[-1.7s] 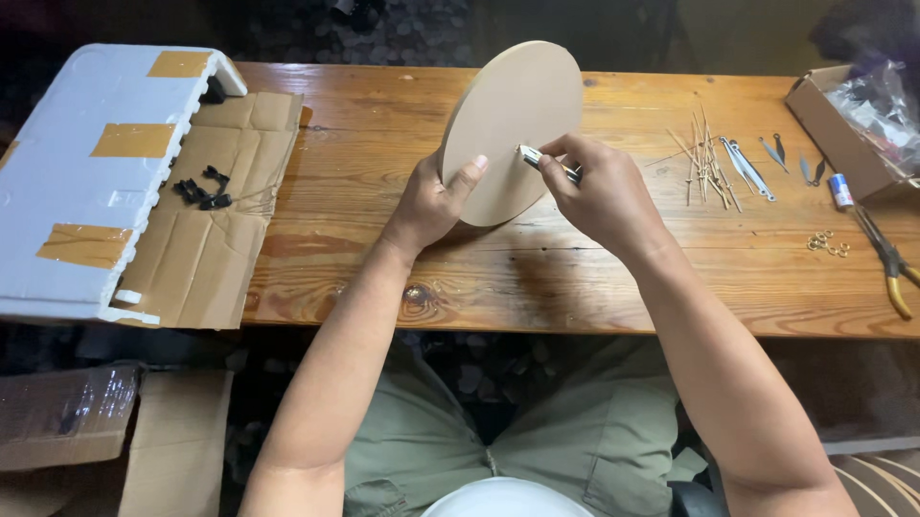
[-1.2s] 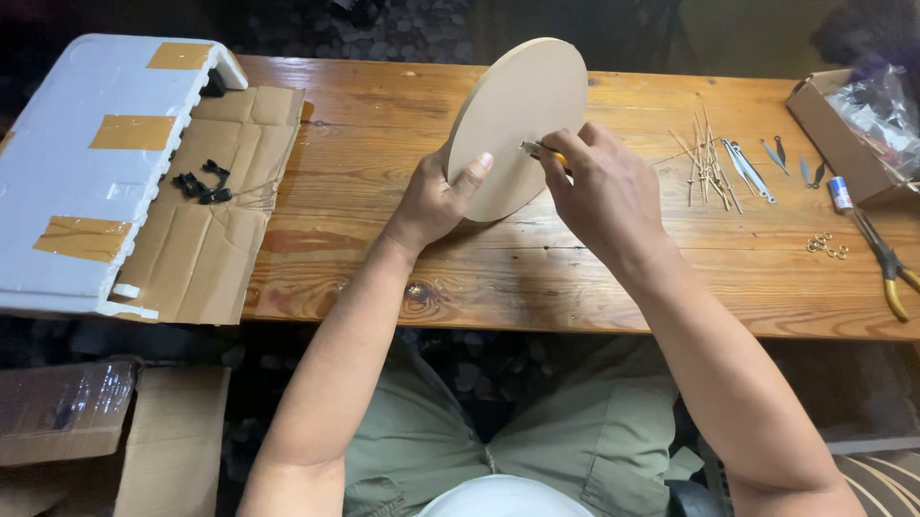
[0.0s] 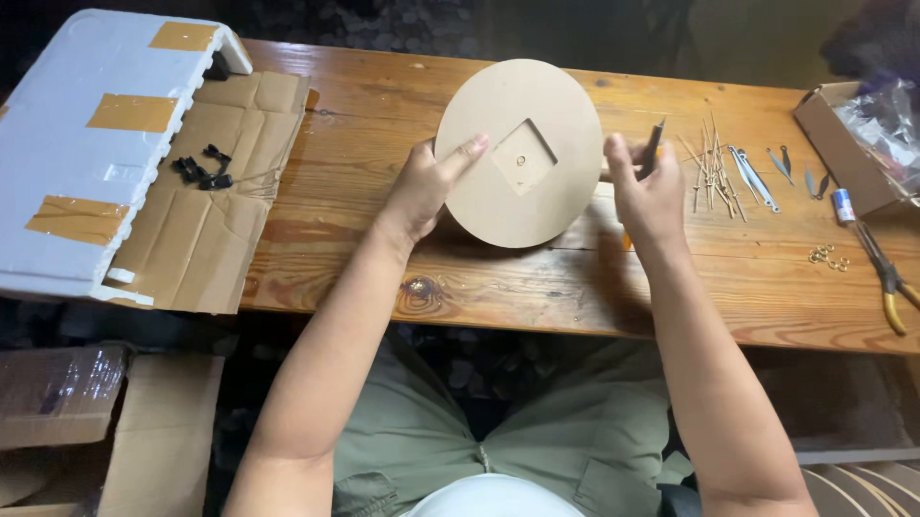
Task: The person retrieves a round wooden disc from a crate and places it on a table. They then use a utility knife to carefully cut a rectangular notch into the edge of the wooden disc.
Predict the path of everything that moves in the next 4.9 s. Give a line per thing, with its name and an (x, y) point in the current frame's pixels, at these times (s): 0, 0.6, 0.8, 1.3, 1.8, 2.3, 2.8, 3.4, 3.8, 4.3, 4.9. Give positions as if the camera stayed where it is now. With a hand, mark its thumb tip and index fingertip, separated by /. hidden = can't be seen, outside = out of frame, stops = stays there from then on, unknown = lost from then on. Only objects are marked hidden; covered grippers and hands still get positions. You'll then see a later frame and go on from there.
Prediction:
round wooden disc: (519, 154) (518, 151) (518, 152) (518, 151) (519, 151) (520, 149) (520, 148) (523, 143) (526, 141) stops
orange and black utility knife: (644, 175) (597, 159) (592, 153) (590, 154) (588, 157) (576, 166) (563, 175) (571, 179) (558, 173) (565, 176) (566, 182)
left hand: (494, 132)/(488, 145) (494, 134)/(490, 158) (497, 135)/(486, 161) (498, 136)/(485, 163) (498, 137)/(486, 165) (498, 137)/(486, 167) (497, 137)/(484, 167) (500, 136)/(490, 166) (502, 135)/(495, 163) stops
right hand: (618, 142)/(626, 160) (558, 163)/(557, 151) (552, 156)/(553, 147) (551, 156)/(553, 149) (553, 157)/(555, 153) (555, 163)/(554, 154) (548, 172)/(552, 164) (553, 170)/(559, 161) (549, 173)/(545, 154) (550, 171)/(550, 154) (547, 171)/(554, 164)

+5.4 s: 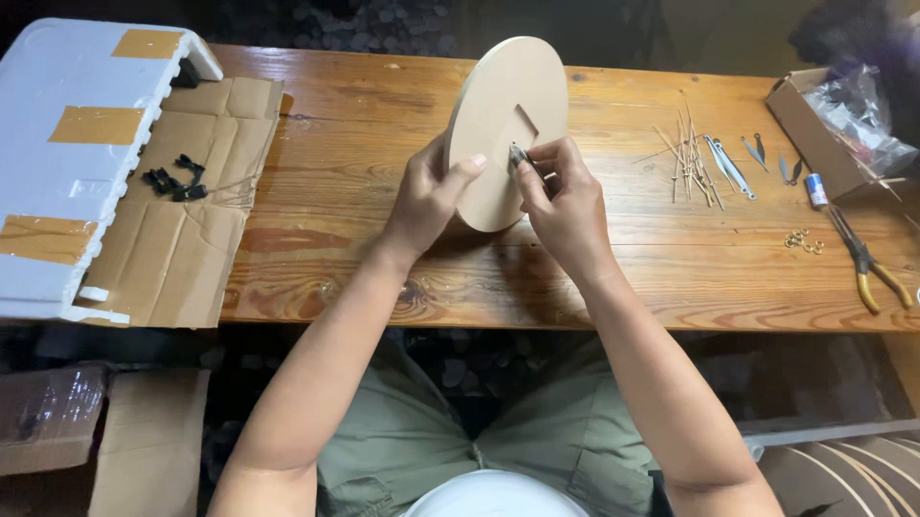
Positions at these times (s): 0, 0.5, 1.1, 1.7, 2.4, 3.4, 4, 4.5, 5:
round wooden disc: (507, 134) (498, 126) (496, 138) (506, 134) (508, 132) (509, 132) (511, 130) (499, 135) (494, 116)
orange and black utility knife: (545, 178) (541, 183) (540, 176) (538, 176) (536, 197) (538, 183) (538, 208) (530, 179) (533, 198)
left hand: (486, 147)/(481, 151) (469, 126)/(475, 137) (471, 134)/(464, 116) (482, 142)/(474, 135) (482, 146)/(476, 141) (482, 148)/(475, 144) (485, 150)/(476, 146) (477, 147)/(469, 147) (460, 123)/(454, 114)

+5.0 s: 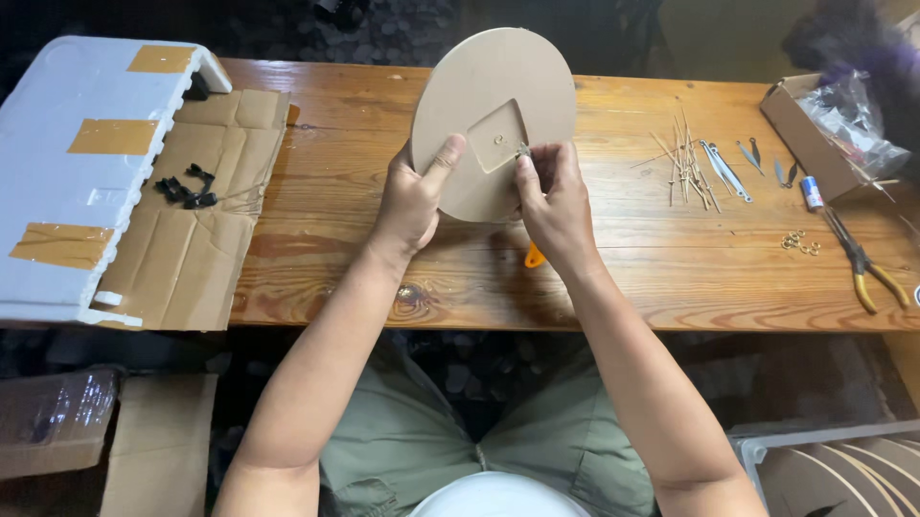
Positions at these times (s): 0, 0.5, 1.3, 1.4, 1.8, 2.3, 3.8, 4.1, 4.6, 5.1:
round wooden disc: (493, 125) (495, 145) (501, 142) (501, 144) (502, 142) stops
orange and black utility knife: (532, 204) (536, 186) (532, 189) (533, 187) (533, 186) (529, 206) (532, 224) (533, 191) (534, 220) (528, 223)
left hand: (460, 132)/(455, 124) (476, 145)/(465, 144) (477, 151)/(471, 138) (478, 153)/(472, 138) (480, 153)/(474, 140) (481, 159)/(475, 147) (487, 163)/(482, 141) (486, 164)/(482, 140) (488, 163)/(486, 152) (488, 162)/(484, 153)
right hand: (523, 161)/(528, 156) (516, 170)/(523, 162) (507, 172)/(517, 166) (513, 168)/(523, 164) (516, 167)/(528, 164) (512, 168)/(523, 167) stops

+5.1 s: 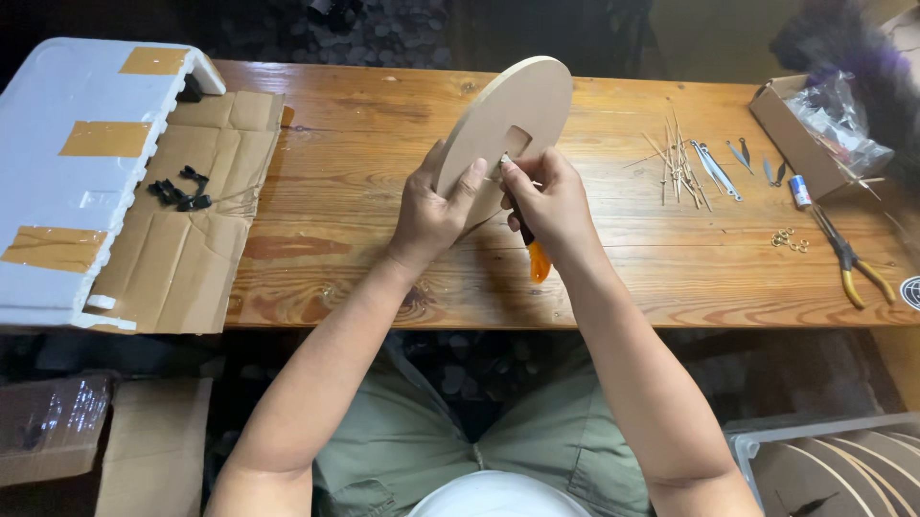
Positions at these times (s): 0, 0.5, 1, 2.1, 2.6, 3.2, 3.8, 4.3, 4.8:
orange and black utility knife: (523, 223) (526, 220) (561, 195) (535, 184) (534, 179) (528, 172) (536, 180) (547, 176) (576, 163)
left hand: (484, 162)/(479, 153) (485, 170)/(485, 161) (473, 150)/(470, 141) (467, 143)/(461, 142) (469, 148)/(466, 141) (469, 148)/(467, 140) (468, 148)/(465, 138) stops
right hand: (505, 163)/(511, 166) (507, 161)/(511, 170) (528, 154)/(542, 161) (516, 168)/(520, 156) (515, 168)/(519, 159) (518, 168)/(512, 157) (516, 167)/(519, 156) (524, 168)/(522, 152) (516, 168)/(513, 160)

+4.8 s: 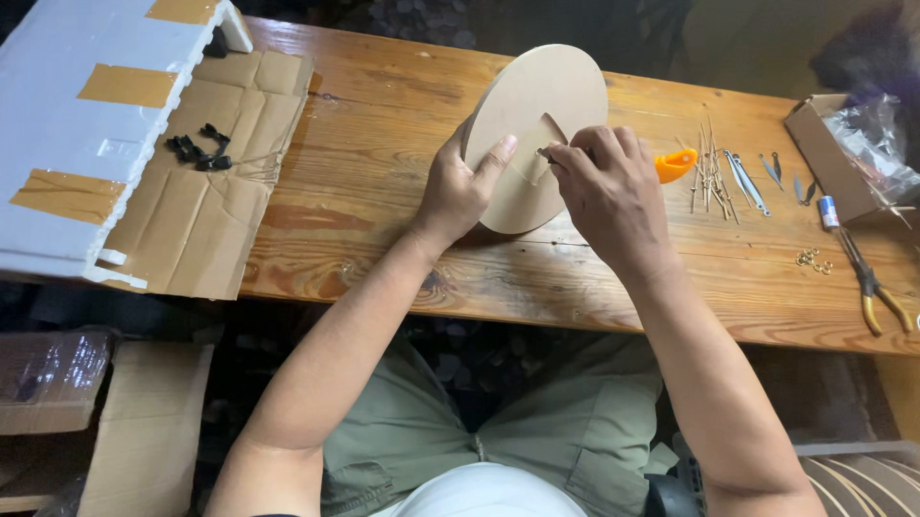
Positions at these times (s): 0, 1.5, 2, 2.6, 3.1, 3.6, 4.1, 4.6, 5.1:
orange and black utility knife: (618, 159) (628, 150) (625, 150) (625, 155) (622, 158) (620, 164) (610, 187) (659, 101) (581, 163)
left hand: (510, 138)/(507, 117) (514, 144)/(511, 113) (514, 143)/(511, 112) (516, 143)/(513, 115) (516, 142)/(513, 115) (517, 142)/(515, 119) (514, 139)/(509, 123) (519, 150)/(514, 147) (507, 134)/(499, 154)
right hand: (555, 159)/(553, 150) (564, 151)/(556, 155) (563, 150)/(558, 156) (564, 153)/(558, 153) (563, 154)/(557, 151) (567, 159)/(559, 151) (584, 145)/(593, 144) (613, 112)/(630, 88) (565, 156)/(574, 149)

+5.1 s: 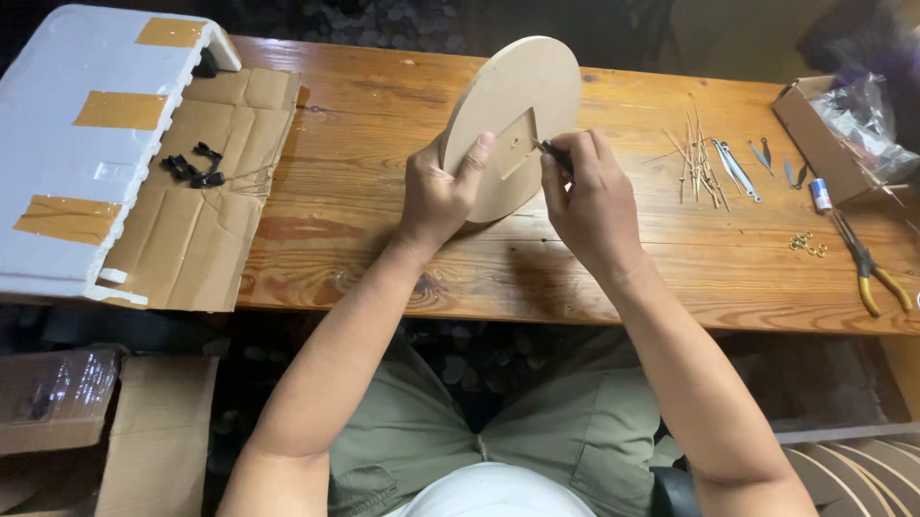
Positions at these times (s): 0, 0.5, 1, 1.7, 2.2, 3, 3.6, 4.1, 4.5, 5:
round wooden disc: (510, 129) (515, 132) (517, 131) (518, 132) (524, 131) (534, 129) (536, 130) (532, 129) (529, 128) (524, 127)
orange and black utility knife: (562, 161) (544, 160) (545, 170) (546, 174) (542, 205) (541, 211) (541, 211) (553, 194) (549, 155) (552, 160)
left hand: (486, 137)/(481, 157) (489, 143)/(480, 167) (492, 144)/(483, 169) (492, 154)/(491, 149) (504, 153)/(496, 161) (516, 164)/(516, 149) (521, 164)/(520, 154) (511, 159)/(509, 140) (507, 154)/(505, 151) (502, 149)/(494, 159)
right hand: (545, 155)/(554, 147) (534, 161)/(539, 155) (534, 162)/(541, 160) (533, 165)/(540, 159) (532, 162)/(536, 161) (539, 160)/(540, 163) (539, 160)/(540, 162) (540, 158)/(540, 155) stops

